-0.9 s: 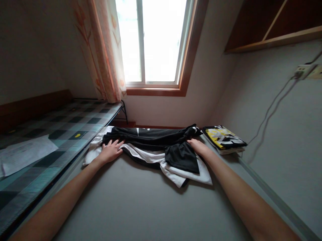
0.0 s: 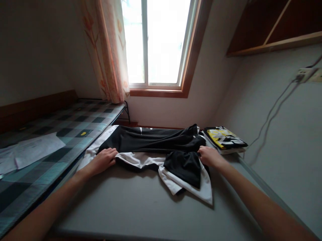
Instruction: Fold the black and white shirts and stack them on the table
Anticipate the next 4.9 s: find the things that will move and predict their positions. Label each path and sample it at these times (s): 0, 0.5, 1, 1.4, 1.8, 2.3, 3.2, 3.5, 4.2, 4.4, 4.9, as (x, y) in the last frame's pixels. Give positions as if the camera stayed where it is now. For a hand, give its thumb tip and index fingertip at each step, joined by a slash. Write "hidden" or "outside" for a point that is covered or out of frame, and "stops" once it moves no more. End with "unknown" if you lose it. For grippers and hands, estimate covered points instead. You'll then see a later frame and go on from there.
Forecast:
black Nike T-shirt: (156, 141) (158, 145) (158, 148) (158, 150) (158, 148) (158, 150) (157, 147) stops
white T-shirt: (152, 161) (154, 169) (155, 175) (157, 180) (160, 186) stops
left hand: (115, 159)/(116, 160) (111, 167)/(115, 165) (120, 167)/(130, 168) (122, 175)/(129, 169) (150, 174)/(155, 164) (176, 176)/(187, 173) (170, 158)/(173, 151) (170, 163)/(173, 162) (177, 168)/(185, 166) (182, 175)/(186, 165) (164, 173)/(170, 161)
right hand: (201, 155)/(199, 157) (217, 169)/(204, 161) (214, 171)/(211, 175) (221, 174)/(213, 177) (212, 172)/(203, 172) (215, 182)/(205, 174) (198, 156)/(201, 162) (199, 157)/(200, 159) (208, 156)/(203, 154) (189, 166)/(183, 158) (199, 170)/(194, 159)

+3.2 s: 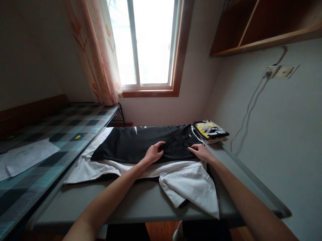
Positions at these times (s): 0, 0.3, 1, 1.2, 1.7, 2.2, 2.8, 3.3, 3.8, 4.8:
left hand: (162, 151)/(165, 145) (163, 155)/(166, 155) (169, 159)/(176, 156) (173, 164)/(177, 155) (158, 165)/(163, 154) (105, 159)/(112, 157) (92, 152)/(95, 150) (73, 167)/(78, 165) (105, 141)/(102, 143) (98, 145)/(97, 146)
right hand: (187, 147)/(190, 153) (188, 148)/(190, 150) (195, 146)/(191, 144) (179, 156)/(174, 150) (189, 159)/(185, 150) (199, 159)/(191, 153) (203, 150)/(198, 150) (207, 157)/(204, 157) (193, 143)/(194, 143) (195, 145)/(195, 142)

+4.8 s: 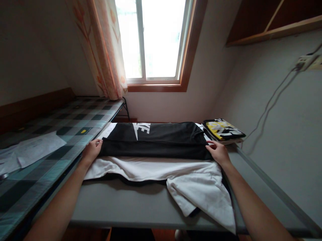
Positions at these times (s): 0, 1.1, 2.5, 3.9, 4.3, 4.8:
left hand: (102, 141)/(102, 142) (106, 141)/(104, 144) (122, 149)/(123, 140) (122, 158)/(132, 152) (105, 150)/(113, 146) (100, 143)/(103, 142)
right hand: (206, 146)/(206, 142) (207, 146)/(206, 143) (187, 154)/(186, 144) (190, 158)/(183, 151) (206, 155)/(196, 151) (217, 152)/(210, 149)

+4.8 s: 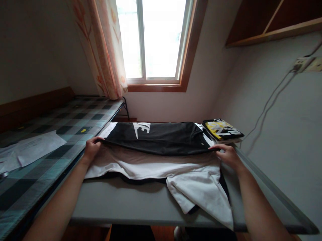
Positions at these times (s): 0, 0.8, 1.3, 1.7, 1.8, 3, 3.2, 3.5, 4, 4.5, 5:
left hand: (101, 142)/(104, 141) (95, 141)/(98, 144) (120, 143)/(121, 141) (108, 146)/(111, 144) (105, 145)/(108, 144) (124, 147)/(126, 141) (128, 152)/(131, 143) (127, 150)/(128, 142) (118, 145)/(116, 138) stops
right hand: (216, 152)/(209, 149) (215, 154)/(213, 157) (204, 150)/(204, 151) (205, 149)/(205, 151) (205, 149)/(205, 151) (194, 146)/(190, 143) (183, 156)/(180, 147) (182, 156)/(181, 147) (186, 154)/(186, 145) unknown

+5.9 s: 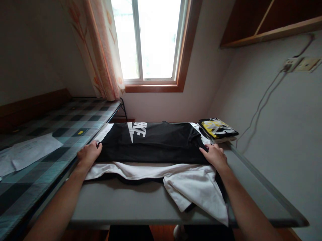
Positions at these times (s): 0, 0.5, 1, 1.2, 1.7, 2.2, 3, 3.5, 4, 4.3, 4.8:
left hand: (101, 144)/(97, 146) (102, 144)/(97, 146) (101, 144)/(98, 143) (100, 143)/(98, 144) (100, 144)/(99, 143) (98, 144)/(96, 145) (114, 143)/(115, 140) (124, 150)/(125, 143) stops
right hand: (201, 148)/(205, 146) (201, 147)/(204, 145) (201, 148)/(204, 145) (201, 148)/(204, 145) (202, 148)/(206, 149) (202, 148)/(207, 153) (208, 144)/(212, 149) (189, 138)/(190, 140) (183, 123)/(184, 123) (183, 123)/(184, 121) (181, 123)/(181, 122)

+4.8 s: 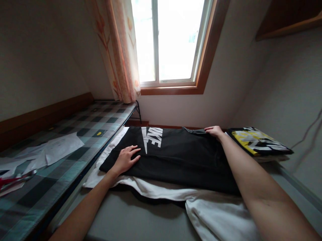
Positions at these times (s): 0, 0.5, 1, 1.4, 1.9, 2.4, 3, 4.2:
black Nike T-shirt: (170, 156) (170, 156) (170, 155) (171, 156) (167, 156) (165, 158) (162, 157) (161, 157)
left hand: (139, 156)/(141, 150) (139, 156)/(141, 150) (139, 156)/(140, 150) (139, 156)/(140, 150) (141, 155)/(141, 150) (179, 145)/(177, 139) (186, 137)/(181, 134) (188, 138)/(189, 136)
right hand: (204, 131)/(203, 130) (206, 140)/(200, 141) (198, 149)/(200, 139) (195, 149)/(187, 140) (215, 148)/(213, 147) (219, 149)/(218, 145) (210, 152)/(208, 145) (213, 142)/(212, 138)

